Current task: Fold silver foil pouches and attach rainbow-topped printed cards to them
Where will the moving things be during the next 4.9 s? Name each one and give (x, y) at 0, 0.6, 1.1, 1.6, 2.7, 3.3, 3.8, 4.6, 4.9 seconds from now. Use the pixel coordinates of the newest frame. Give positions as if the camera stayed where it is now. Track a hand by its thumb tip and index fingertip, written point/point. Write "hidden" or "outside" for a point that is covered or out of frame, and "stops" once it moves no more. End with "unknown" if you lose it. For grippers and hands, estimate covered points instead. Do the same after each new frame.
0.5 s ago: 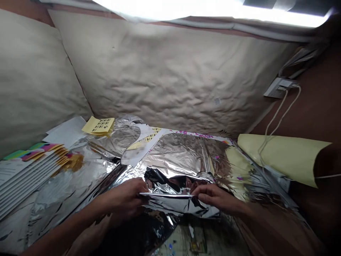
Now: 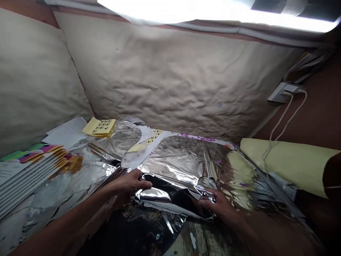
silver foil pouch: (173, 194) (173, 196) (175, 194) (179, 198) (171, 212) (169, 205) (167, 212) (162, 228) (167, 211)
left hand: (154, 184)/(144, 188) (139, 195)/(140, 167) (151, 189)/(164, 172) (171, 204)/(170, 178) (162, 200)/(168, 177) (164, 197)/(166, 171) (163, 183)/(166, 166) outside/(156, 255) (150, 228)/(154, 199)
right hand: (200, 199)/(201, 200) (199, 194)/(205, 203) (197, 193)/(199, 203) (206, 199)/(202, 187) (176, 205)/(174, 179) (167, 187)/(168, 167) outside/(169, 219) outside (177, 229)/(177, 240)

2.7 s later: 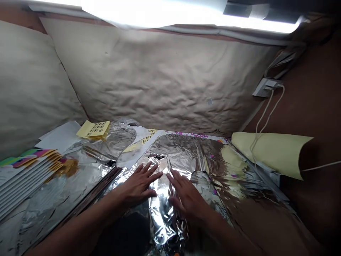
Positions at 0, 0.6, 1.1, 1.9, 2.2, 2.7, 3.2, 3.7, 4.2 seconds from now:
silver foil pouch: (165, 205) (161, 198) (159, 205) (156, 221) (158, 206) (157, 202) (155, 227) (152, 238) (151, 218)
left hand: (157, 195)/(163, 173) (159, 192)/(160, 168) (158, 179)/(161, 163) outside/(151, 245) (145, 220)/(148, 195) (146, 219)/(157, 201) outside/(152, 227) (136, 252)/(147, 241) (142, 221)/(135, 194)
right hand: (169, 198)/(168, 174) (162, 183)/(163, 164) (175, 243)/(163, 212) outside/(164, 251) (171, 219)/(171, 230) (171, 208)/(176, 186) (177, 253)/(164, 235) (172, 254)/(161, 242) (167, 215)/(179, 189)

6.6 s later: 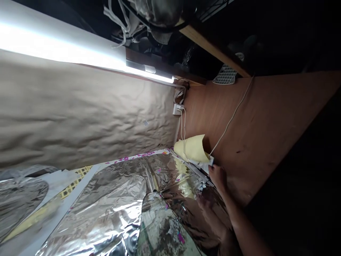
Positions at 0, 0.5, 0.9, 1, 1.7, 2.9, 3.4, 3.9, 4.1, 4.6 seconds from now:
silver foil pouch: hidden hidden hidden hidden hidden hidden (144, 209) (138, 216) (130, 202) (117, 193)
rainbow-topped printed card sleeve: (207, 168) (236, 189) (90, 213) (83, 213) (91, 208) (96, 212) (110, 222) (114, 224) (105, 215) (107, 210)
right hand: (206, 164)/(208, 170) (232, 224)/(228, 222) unknown

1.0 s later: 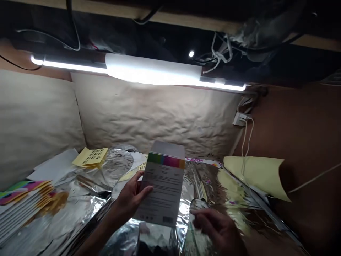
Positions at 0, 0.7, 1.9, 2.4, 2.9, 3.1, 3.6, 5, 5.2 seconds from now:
silver foil pouch: (157, 239) (157, 239) hidden (209, 207) (203, 209) (195, 194) (199, 181) hidden hidden
rainbow-topped printed card sleeve: (161, 185) (162, 185) (160, 190) (170, 203) (172, 206) (166, 195) (170, 191) (159, 232) (158, 235)
left hand: (154, 184)/(154, 174) (159, 176)/(166, 163) (158, 212)/(166, 174) (164, 234)/(177, 183) (171, 241)/(184, 189) (167, 225)/(178, 180) (172, 216)/(184, 179) (164, 195)/(163, 190) (162, 199)/(164, 190)
right hand: (195, 216)/(190, 220) (175, 180)/(174, 177) unknown

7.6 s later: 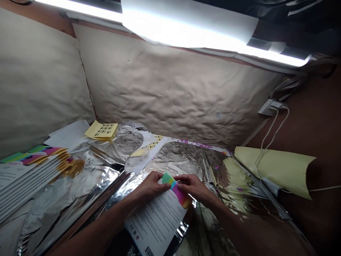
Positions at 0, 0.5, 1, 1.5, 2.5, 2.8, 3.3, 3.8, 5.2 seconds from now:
rainbow-topped printed card sleeve: (159, 215) (155, 216) (153, 216) (157, 215) (157, 219) (155, 216) (164, 213) (167, 199) outside
stack of rainbow-topped printed card sleeves: (29, 176) (29, 176) (29, 176) (29, 176) (29, 176) (29, 176) (29, 176) (29, 176) (18, 192)
left hand: (172, 185)/(172, 187) (169, 184)/(169, 186) (168, 185)/(167, 187) (172, 187)/(171, 186) (169, 186)/(168, 187) (169, 187)/(166, 185) (173, 185)/(171, 185) (172, 178)/(169, 165) outside
right hand: (177, 188)/(172, 183) (175, 186)/(167, 180) (174, 187)/(166, 182) (177, 186)/(175, 191) (173, 186)/(165, 177) (174, 184)/(168, 184) (185, 173)/(184, 168) (187, 175)/(184, 180) unknown

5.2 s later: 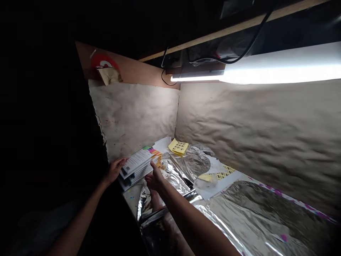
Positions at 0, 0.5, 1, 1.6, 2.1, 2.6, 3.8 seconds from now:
rainbow-topped printed card sleeve: (139, 159) (135, 157) (139, 162) (224, 225) outside outside hidden
stack of rainbow-topped printed card sleeves: (140, 169) (138, 164) (139, 169) (226, 233) outside outside outside
left hand: (126, 158)/(129, 158) (125, 160)/(129, 160) (131, 166)/(130, 165) (216, 201)/(201, 183) outside/(290, 233) outside outside

